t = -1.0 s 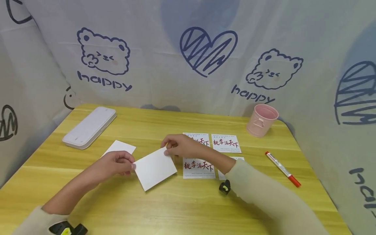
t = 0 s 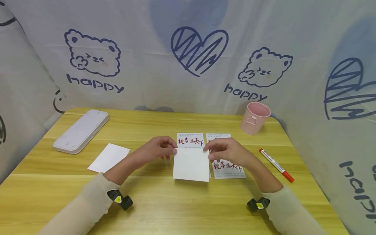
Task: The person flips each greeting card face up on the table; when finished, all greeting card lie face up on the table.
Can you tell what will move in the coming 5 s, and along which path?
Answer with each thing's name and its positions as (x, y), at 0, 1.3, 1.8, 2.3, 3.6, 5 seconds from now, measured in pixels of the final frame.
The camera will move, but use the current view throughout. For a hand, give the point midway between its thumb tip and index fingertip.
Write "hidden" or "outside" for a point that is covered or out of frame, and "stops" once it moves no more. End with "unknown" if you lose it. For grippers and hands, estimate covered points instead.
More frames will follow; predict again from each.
white birthday card with red lettering: (192, 164) (191, 153) (181, 151) (160, 139) (159, 141) (160, 142)
left hand: (176, 148) (179, 143) (169, 140) (151, 126) (151, 132) (115, 143)
right hand: (205, 152) (207, 137) (191, 138) (173, 129) (171, 132) (126, 147)

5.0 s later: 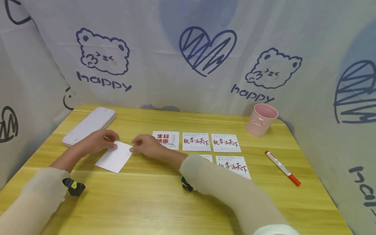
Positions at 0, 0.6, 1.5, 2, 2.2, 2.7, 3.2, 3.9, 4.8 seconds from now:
dark floral greeting card with white back: (115, 157) (114, 157) (113, 160) (125, 159) (136, 157) (170, 157) (189, 160) (190, 148) (192, 147)
left hand: (121, 141) (122, 142) (121, 143) (128, 141) (137, 140) (166, 140) (184, 142) (185, 138) (174, 136)
right hand: (132, 145) (131, 147) (131, 148) (140, 144) (150, 143) (180, 144) (198, 149) (203, 139) (203, 138)

